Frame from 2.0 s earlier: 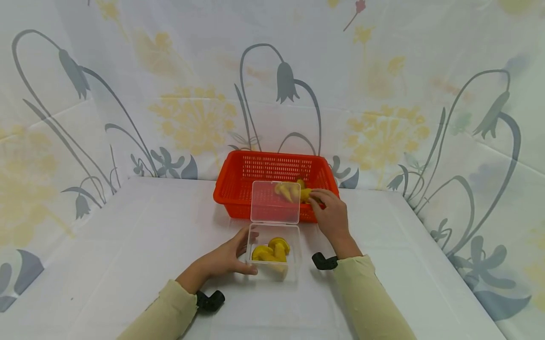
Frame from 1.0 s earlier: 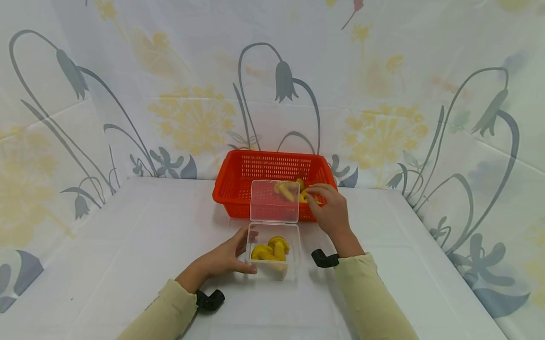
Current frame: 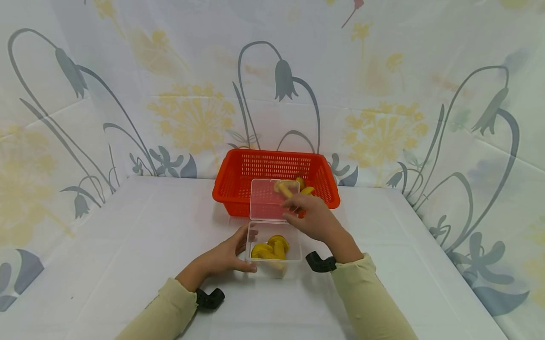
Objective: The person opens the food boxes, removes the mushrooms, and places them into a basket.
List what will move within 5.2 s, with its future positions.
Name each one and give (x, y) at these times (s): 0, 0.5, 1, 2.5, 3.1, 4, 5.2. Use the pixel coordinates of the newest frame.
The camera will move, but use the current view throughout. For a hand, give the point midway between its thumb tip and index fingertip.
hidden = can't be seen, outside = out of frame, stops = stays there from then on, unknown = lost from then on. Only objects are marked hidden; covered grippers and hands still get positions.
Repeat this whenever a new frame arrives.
yellow mushroom: (263, 251) (263, 251) (263, 251) (261, 252) (261, 250) (263, 245) (264, 219)
right hand: (284, 213) (276, 226) (270, 239) (268, 256) (267, 254) (271, 246) (274, 220)

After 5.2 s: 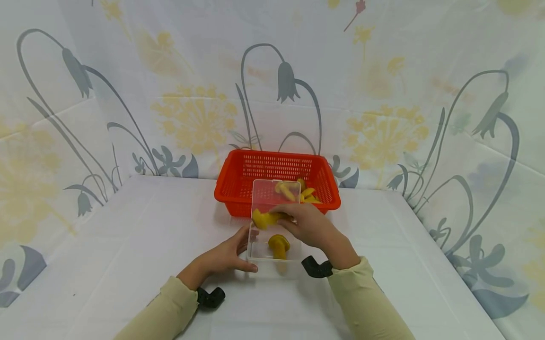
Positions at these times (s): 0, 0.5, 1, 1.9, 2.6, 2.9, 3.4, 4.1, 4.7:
yellow mushroom: (265, 219) (270, 206) (278, 193) (298, 177) (308, 174) (311, 175) (311, 179) (293, 191) (293, 191)
right hand: (275, 220) (281, 210) (289, 199) (308, 182) (318, 178) (320, 179) (320, 182) (319, 189) (314, 189)

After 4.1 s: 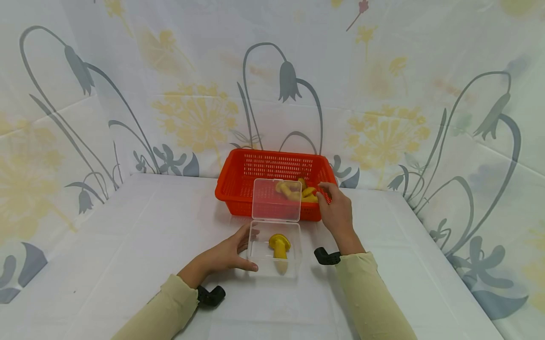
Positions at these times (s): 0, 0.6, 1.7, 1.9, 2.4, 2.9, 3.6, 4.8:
right hand: (320, 188) (315, 189) (292, 201) (287, 208) (277, 224) (273, 232) (271, 241) (272, 244)

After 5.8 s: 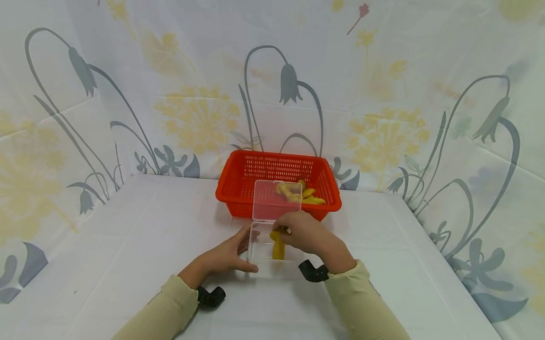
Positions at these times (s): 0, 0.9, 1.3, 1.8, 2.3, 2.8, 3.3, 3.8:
yellow mushroom: (278, 245) (282, 227) (290, 212) (302, 197) (317, 189) (326, 187) stops
right hand: (275, 236) (288, 214) (301, 198) (317, 187) (333, 181) (341, 184) (343, 190) unknown

